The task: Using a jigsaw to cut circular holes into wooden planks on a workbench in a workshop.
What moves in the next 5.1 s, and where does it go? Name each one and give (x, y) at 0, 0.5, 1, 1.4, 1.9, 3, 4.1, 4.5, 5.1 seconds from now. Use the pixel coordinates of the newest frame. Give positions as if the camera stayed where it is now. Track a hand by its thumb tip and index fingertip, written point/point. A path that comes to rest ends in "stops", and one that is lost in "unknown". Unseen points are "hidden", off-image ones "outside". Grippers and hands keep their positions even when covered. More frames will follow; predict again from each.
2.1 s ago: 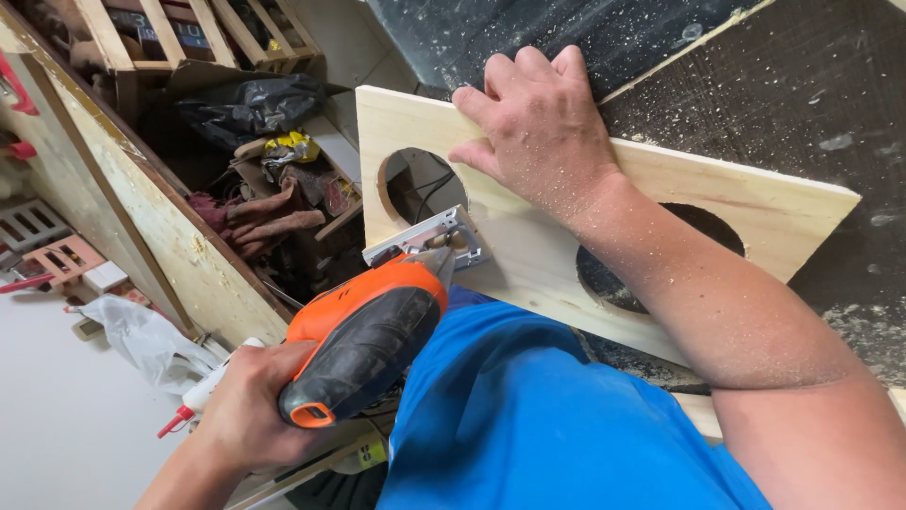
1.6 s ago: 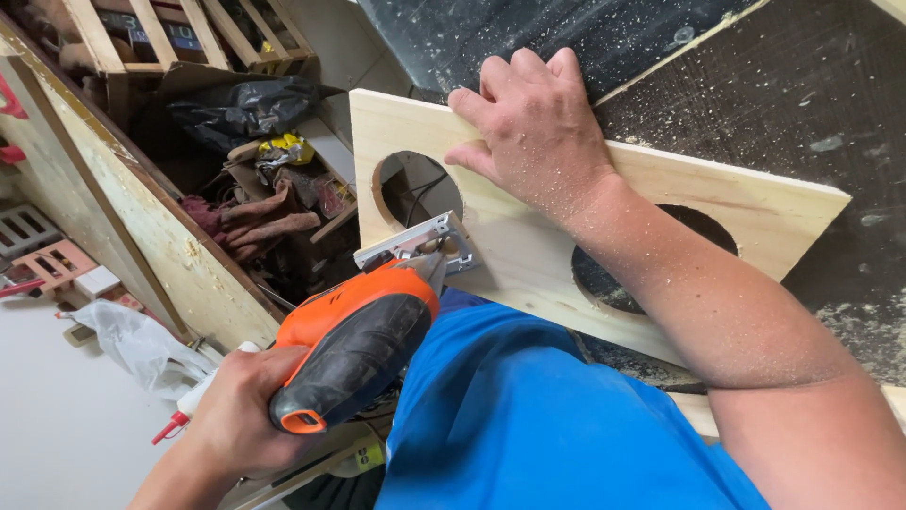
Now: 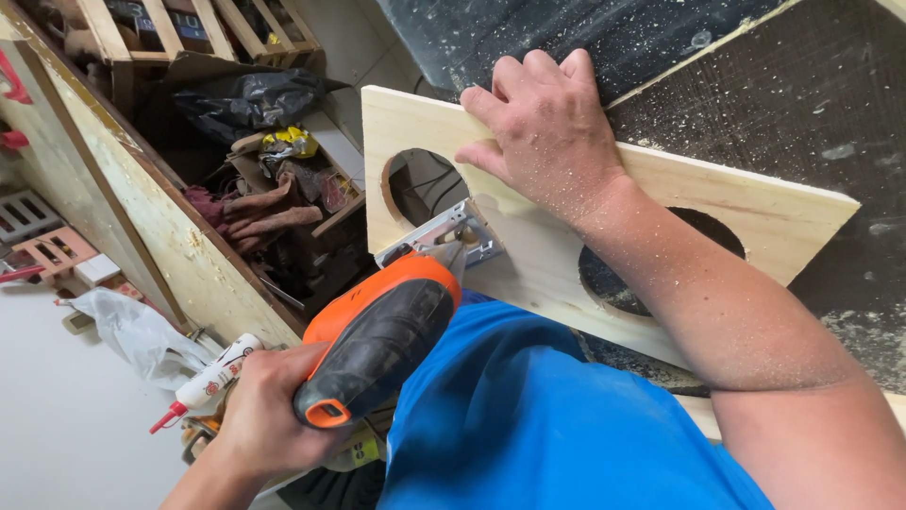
orange and black jigsaw: (385, 324) (268, 351) (242, 346) (230, 337) (233, 330) (257, 400) (254, 366) (193, 370) (280, 227)
wooden plank with two large round holes: (548, 234) (533, 226) (520, 222) (527, 211) (544, 233) (502, 266) (557, 260) (584, 254) (591, 273)
left hand: (333, 402)/(322, 406) (264, 431)/(239, 441) (235, 407)/(223, 409) (228, 381)/(225, 379) (228, 371)/(226, 368) (264, 443)/(258, 451) (247, 421)/(246, 414) (171, 416)/(182, 414) (188, 243)/(234, 246)
right hand: (459, 161)/(484, 108) (465, 148)/(479, 112) (461, 191)/(514, 85) (488, 178)/(488, 90) (495, 304)/(470, 237) (424, 193)/(415, 153) (506, 294)/(469, 292) (546, 263)/(626, 210) (543, 268)/(634, 215)

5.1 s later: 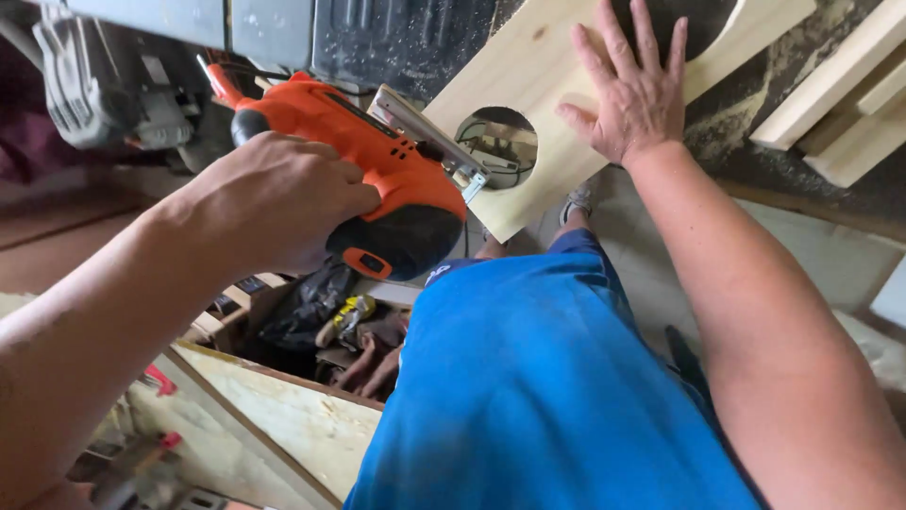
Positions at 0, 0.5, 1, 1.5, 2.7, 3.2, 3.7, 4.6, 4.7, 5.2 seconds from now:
orange and black jigsaw: (368, 173) (403, 146) (408, 145) (405, 155) (399, 179) (401, 191) (412, 199) (423, 212) (410, 202) (397, 130)
wooden plank with two large round holes: (587, 78) (579, 89) (573, 90) (565, 95) stops
left hand: (322, 223)/(350, 214) (329, 181)/(356, 195) (333, 176)/(348, 189) (327, 190)/(346, 202) (334, 227)/(353, 221) (332, 241)/(361, 226) (356, 245)/(358, 242) (360, 257)/(382, 252) (344, 243)/(373, 241) (314, 159)/(337, 176)

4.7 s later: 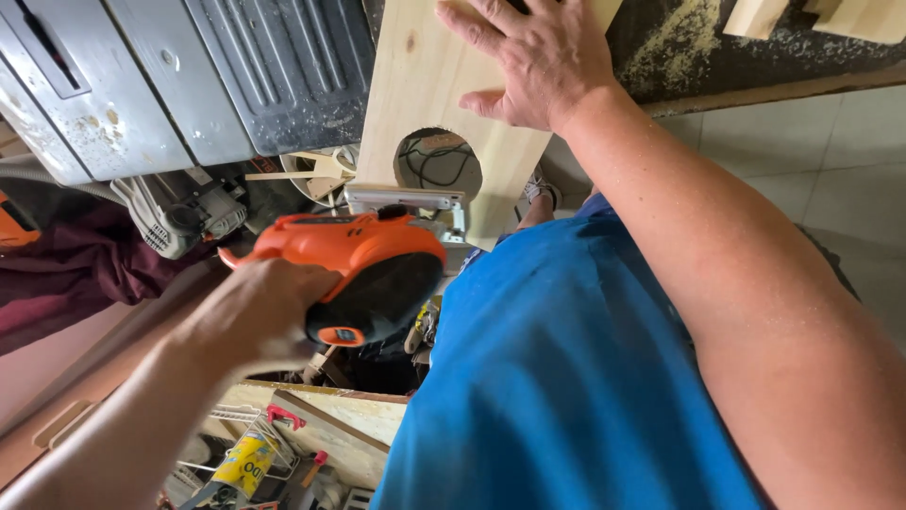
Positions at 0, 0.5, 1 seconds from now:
orange and black jigsaw: (361, 261) (310, 210) (317, 208)
left hand: (309, 327)/(337, 312) (238, 277)/(267, 280) (250, 268)/(255, 283)

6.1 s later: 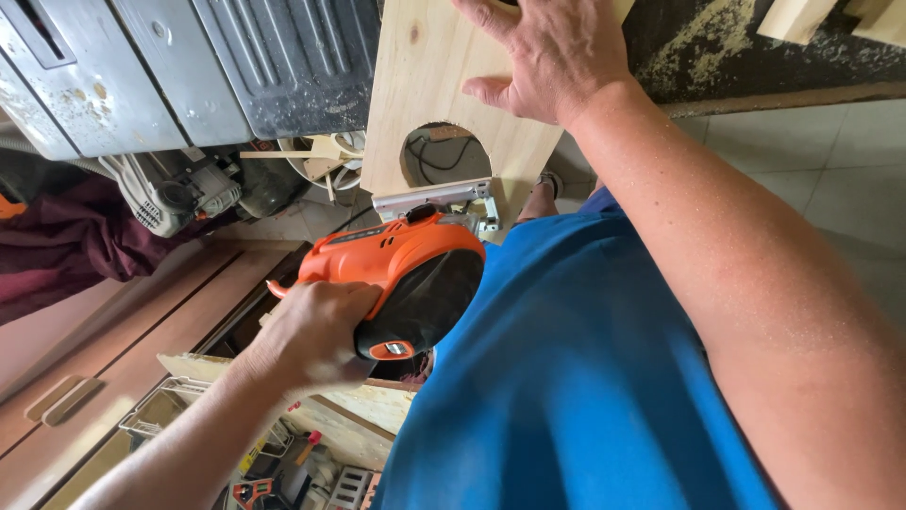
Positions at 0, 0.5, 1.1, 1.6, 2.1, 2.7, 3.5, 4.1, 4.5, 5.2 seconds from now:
orange and black jigsaw: (401, 272) (393, 268) (338, 366) (366, 362) (431, 321) (434, 312) (434, 300) (436, 294) stops
wooden plank with two large round holes: hidden (483, 66) (472, 78) (462, 82) (445, 120) (435, 114) (438, 109) stops
left hand: (373, 344)/(353, 331) (361, 352)/(349, 350) (346, 433)/(340, 434) (380, 437)/(370, 438) (465, 402)/(454, 407) (445, 385)/(437, 392) (448, 373)/(431, 385) (461, 359)/(433, 382) (461, 371)/(438, 381) (457, 364)/(439, 376)

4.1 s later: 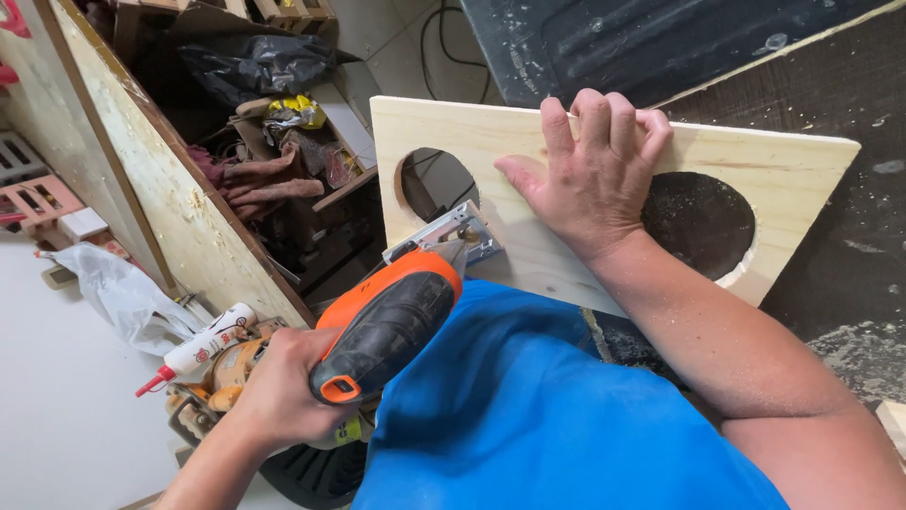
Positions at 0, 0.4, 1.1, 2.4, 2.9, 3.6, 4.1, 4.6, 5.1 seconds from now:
left hand: (362, 385)/(327, 387) (352, 391)/(332, 390) (358, 391)/(339, 392) (356, 395)/(339, 393) (353, 395)/(333, 393) (354, 400)/(337, 393) (355, 394)/(333, 395) (357, 392)/(342, 395) (380, 394)/(355, 396)

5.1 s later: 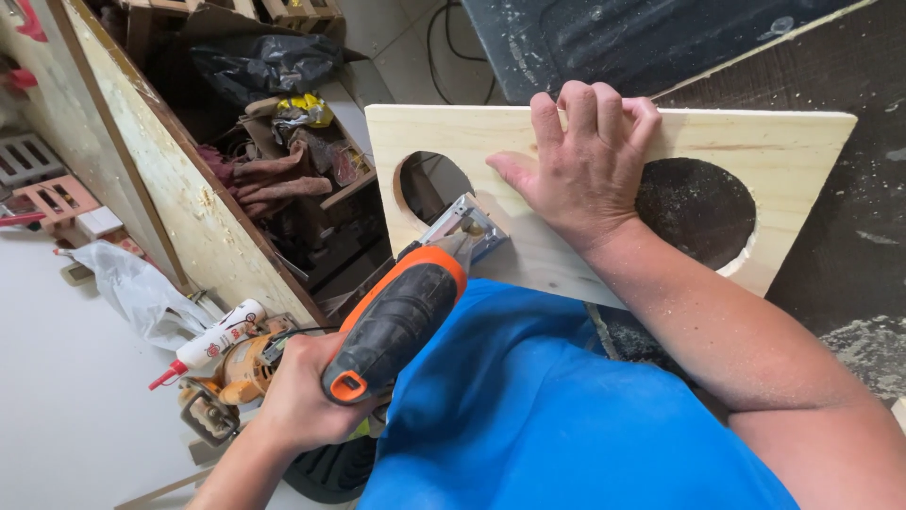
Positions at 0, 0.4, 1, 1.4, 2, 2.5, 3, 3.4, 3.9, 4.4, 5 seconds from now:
orange and black jigsaw: (402, 309) (391, 305) (269, 331) (263, 319) (251, 310) (242, 326) (254, 342) (286, 309) (271, 297) stops
wooden plank with two large round holes: (558, 203) (557, 200) (547, 215) (528, 222) (530, 218) (557, 208) (553, 201) (512, 91) (370, 198) (405, 190) (512, 187)
left hand: (380, 387)/(355, 388) (354, 382)/(340, 388) (271, 390)/(253, 402) (266, 366)/(255, 370) (257, 355)/(248, 353) (249, 368)/(241, 375) (265, 387)/(252, 394) (297, 352)/(290, 328) (286, 336)/(287, 323) (274, 331)/(279, 318) (269, 335)/(267, 339)
right hand: (496, 152)/(545, 108) (502, 148)/(548, 109) (558, 166)/(560, 134) (454, 285)/(453, 235) (464, 278)/(458, 244) (545, 281)/(588, 263) (566, 296)/(622, 268) (771, 347)/(616, 290) (556, 387)/(447, 306) (571, 391)/(466, 287) (579, 271)/(523, 260)

